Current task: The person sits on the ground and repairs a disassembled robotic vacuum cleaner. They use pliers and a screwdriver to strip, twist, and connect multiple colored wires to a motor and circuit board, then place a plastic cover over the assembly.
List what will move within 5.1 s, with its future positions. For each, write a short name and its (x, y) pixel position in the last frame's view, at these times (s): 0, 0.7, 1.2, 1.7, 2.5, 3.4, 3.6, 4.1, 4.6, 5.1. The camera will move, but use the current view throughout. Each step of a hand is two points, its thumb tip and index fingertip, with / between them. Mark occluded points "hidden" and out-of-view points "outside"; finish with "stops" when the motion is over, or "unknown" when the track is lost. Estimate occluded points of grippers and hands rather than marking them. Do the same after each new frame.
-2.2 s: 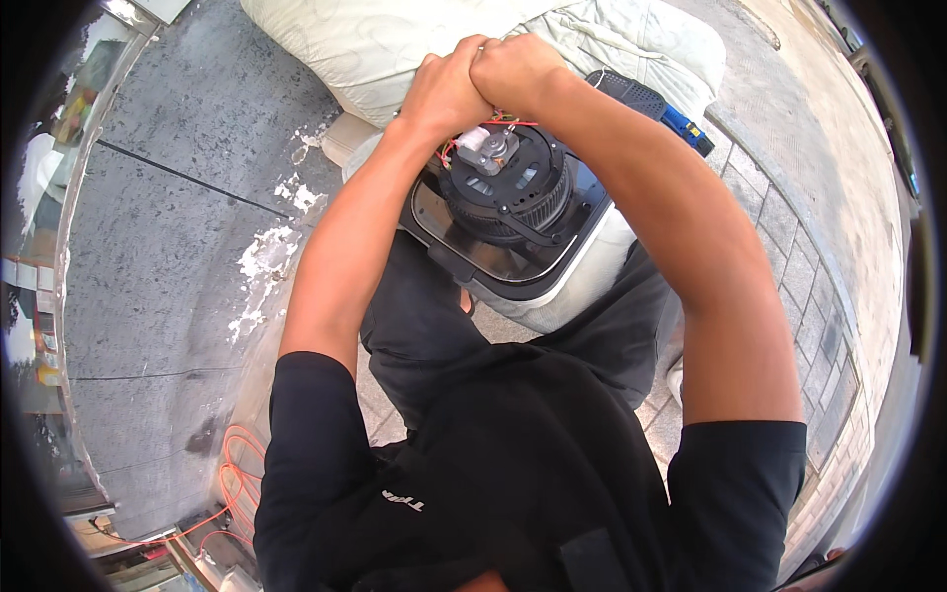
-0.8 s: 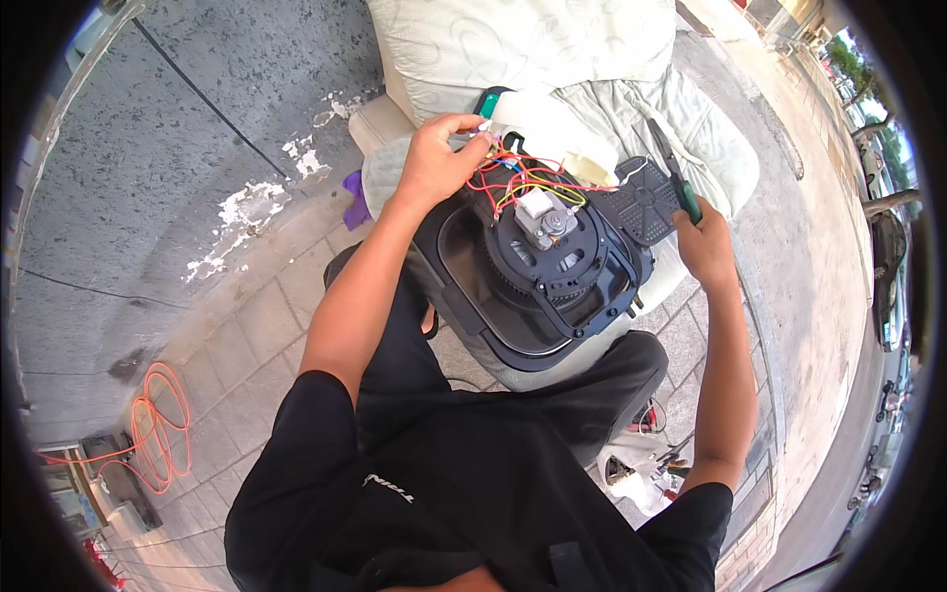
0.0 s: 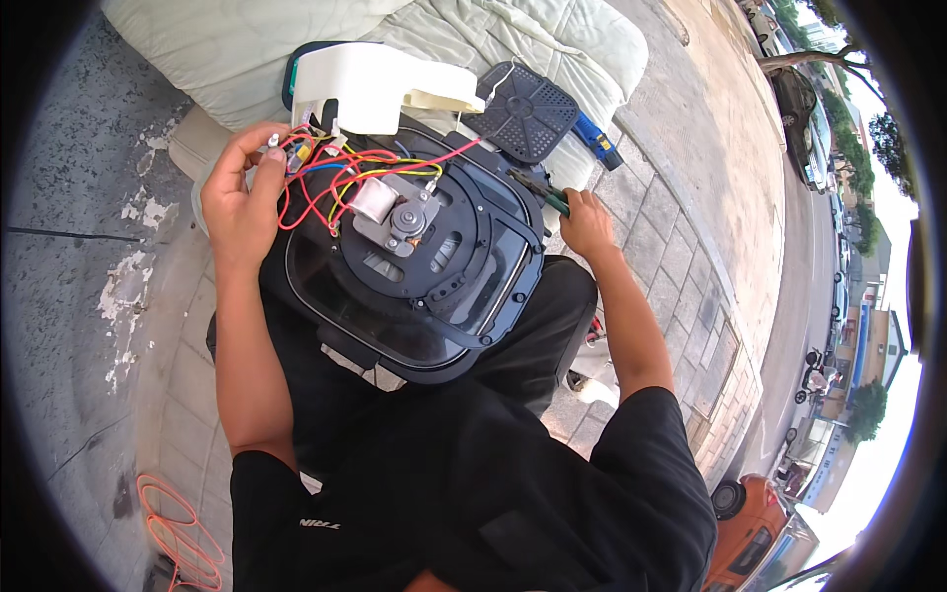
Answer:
colored wires with white crimp connector: (290, 152) (313, 150) (306, 147) (314, 140) (319, 141) (319, 140) (323, 139) (320, 135) (311, 136) (306, 131)
left hand: (272, 153)/(279, 132) (300, 162)/(300, 137) (298, 161)/(296, 137) (298, 156)/(298, 135) (305, 155)/(292, 138) (306, 152)/(297, 136) (305, 153)/(293, 134) (301, 147)/(304, 129) (307, 140)/(314, 129) (303, 141)/(292, 125)
right hand: (562, 216)/(564, 193) (334, 128)/(320, 116) (330, 128)/(316, 116) (333, 128)/(322, 117) (337, 136)/(340, 126) (338, 135)/(326, 121) (342, 132)/(345, 123) (334, 125)/(341, 116) (318, 126)/(305, 114) (312, 125)/(313, 106)

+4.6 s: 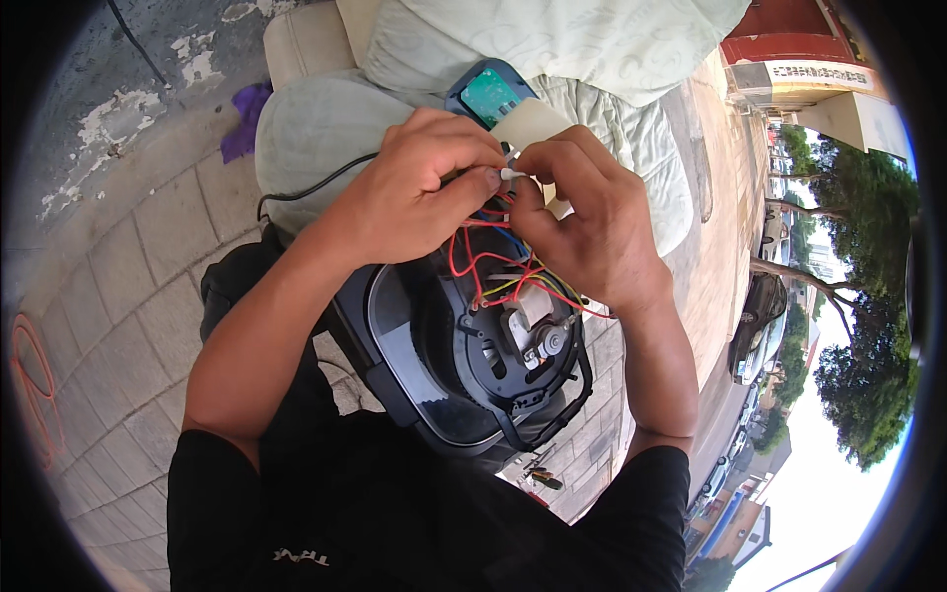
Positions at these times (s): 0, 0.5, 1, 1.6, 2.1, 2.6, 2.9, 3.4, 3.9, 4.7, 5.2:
green-handled pliers: hidden hidden (621, 346) (547, 294) (557, 408) (561, 421) (606, 426) (636, 220) (600, 184) (596, 180) (595, 178)
colored wires with white crimp connector: (503, 184) (502, 175) (441, 146) (392, 86) (378, 45) (397, 50) (447, 125) (468, 166) (490, 176) (494, 180) (498, 181)
left hand: (493, 181)/(496, 169) (486, 175)/(490, 153) (442, 132)/(447, 117) (397, 76)/(407, 66) (387, 41)/(383, 15) (400, 41)/(394, 27) (453, 106)/(454, 90) (469, 155)/(472, 133) (478, 164)/(482, 150) (481, 165)/(493, 146) (480, 163)/(492, 151)
right hand: (525, 186)/(530, 169) (521, 180)/(532, 162) (660, 233)/(652, 222) (550, 323)/(548, 304) (529, 424)/(532, 416) (531, 435)/(545, 423) (586, 438)/(595, 427) (681, 259)/(676, 237) (660, 212)/(643, 191) (667, 203)/(648, 184) (659, 168)/(675, 156)

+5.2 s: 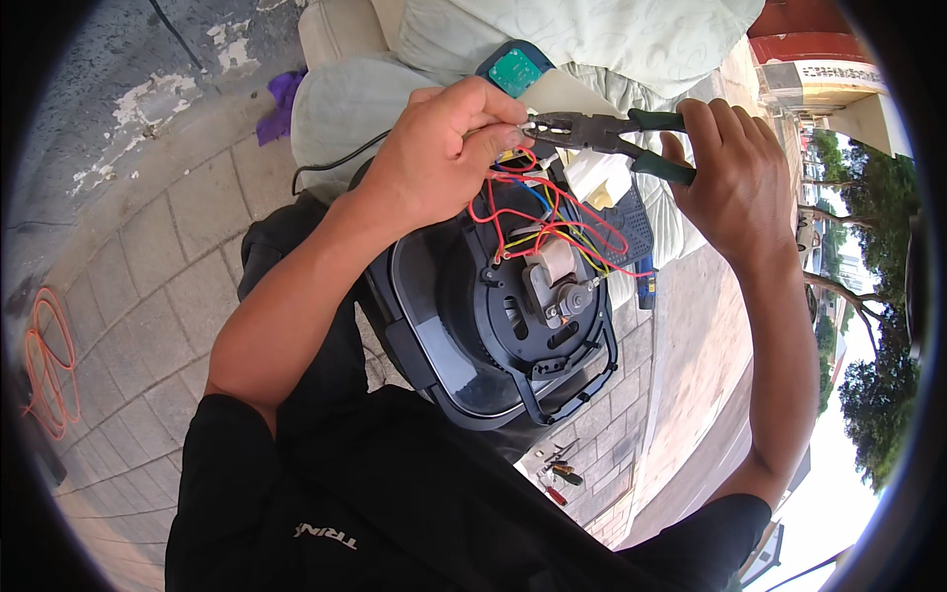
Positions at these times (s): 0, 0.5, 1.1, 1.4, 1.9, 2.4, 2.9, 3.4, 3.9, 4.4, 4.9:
green-handled pliers: (613, 138) (608, 134) (605, 126) (623, 115) (615, 102) (622, 110) (617, 115) (619, 116) (631, 126) (628, 186) (617, 184)
colored wires with white crimp connector: (522, 148) (519, 145) (509, 122) (521, 133) (522, 136) (527, 137) (524, 138) (528, 139) (534, 143) stops
left hand: (505, 131)/(516, 119) (510, 127)/(516, 114) (503, 115)/(506, 103) (512, 120)/(516, 111) (521, 127)/(525, 109) (525, 129)/(527, 107) (521, 128)/(526, 105) (518, 128)/(526, 108) (520, 128)/(529, 114) (521, 128)/(532, 107) (517, 134)/(534, 115)
right hand: (679, 138)/(693, 124) (692, 144)/(686, 127) (679, 162)/(672, 136) (705, 141)/(690, 125) (702, 112)/(674, 96) (705, 114)/(677, 99) (700, 124)/(677, 106) (703, 122)/(678, 98) (714, 131)/(695, 110) (674, 244)/(669, 244) (659, 249)/(651, 245)

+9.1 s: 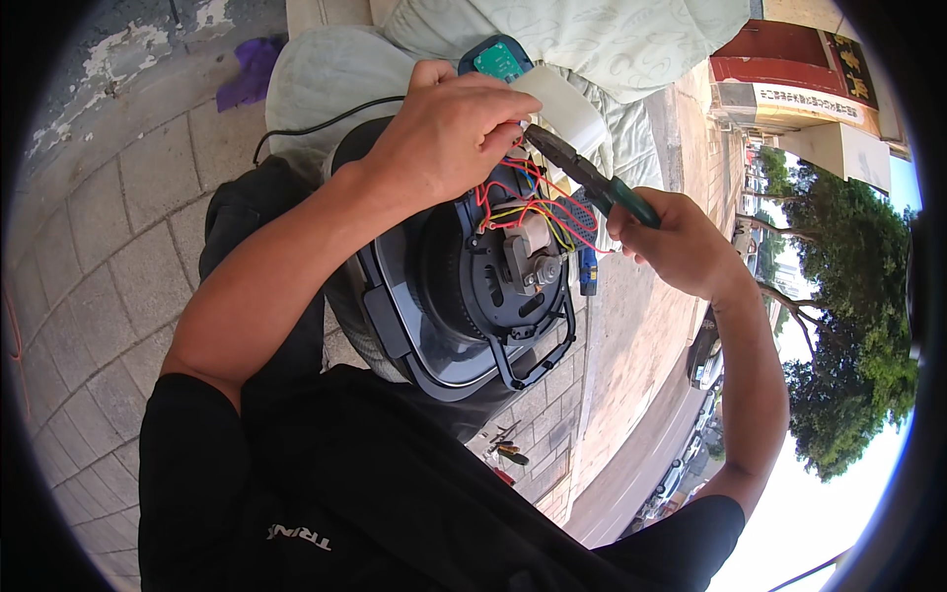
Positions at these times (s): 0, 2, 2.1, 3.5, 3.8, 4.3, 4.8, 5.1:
green-handled pliers: (592, 176) (632, 247) (631, 260) hidden hidden hidden hidden hidden
colored wires with white crimp connector: (522, 139) (502, 129) (503, 130) (510, 140) (516, 139) (518, 141) (526, 127) (530, 122)
left hand: (511, 126)/(531, 113) (491, 120)/(505, 95) (493, 123)/(506, 98) (489, 138)/(507, 123) (490, 143)/(509, 127) (495, 143)/(512, 126) (506, 130)/(511, 116) (511, 123)/(508, 117)
right hand: (625, 235)/(620, 237) (632, 271)/(615, 283) (625, 280)/(607, 291) (611, 195)/(617, 182) (537, 150)/(539, 126) (536, 153)/(538, 131) (551, 136)/(549, 118) (546, 133)/(539, 110)

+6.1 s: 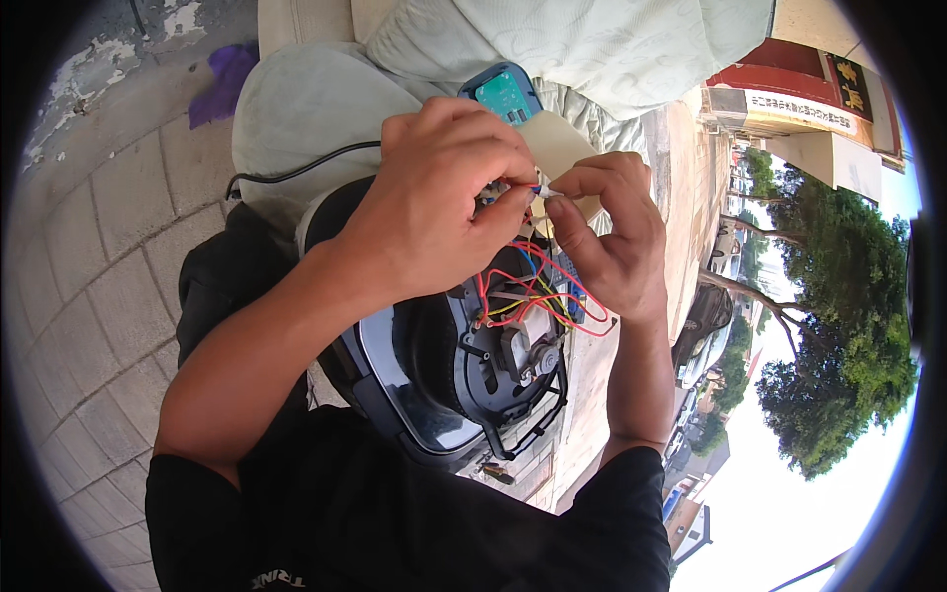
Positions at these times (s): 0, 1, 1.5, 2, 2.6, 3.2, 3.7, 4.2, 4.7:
colored wires with white crimp connector: (540, 195) (538, 196) (490, 166) (469, 142) (460, 137) (470, 143) (484, 172) (493, 175) (494, 174)
left hand: (511, 192)/(518, 180) (504, 193)/(519, 180) (481, 144)/(491, 137) (467, 125)/(475, 122) (448, 123)/(466, 108) (462, 130)/(470, 112) (450, 175)/(454, 155) (455, 174)/(465, 165) (461, 146)/(462, 130)
right hand: (555, 209)/(565, 189) (561, 207)/(570, 191) (629, 317)/(632, 303) (526, 366)/(525, 358) (519, 359)/(518, 352) stops

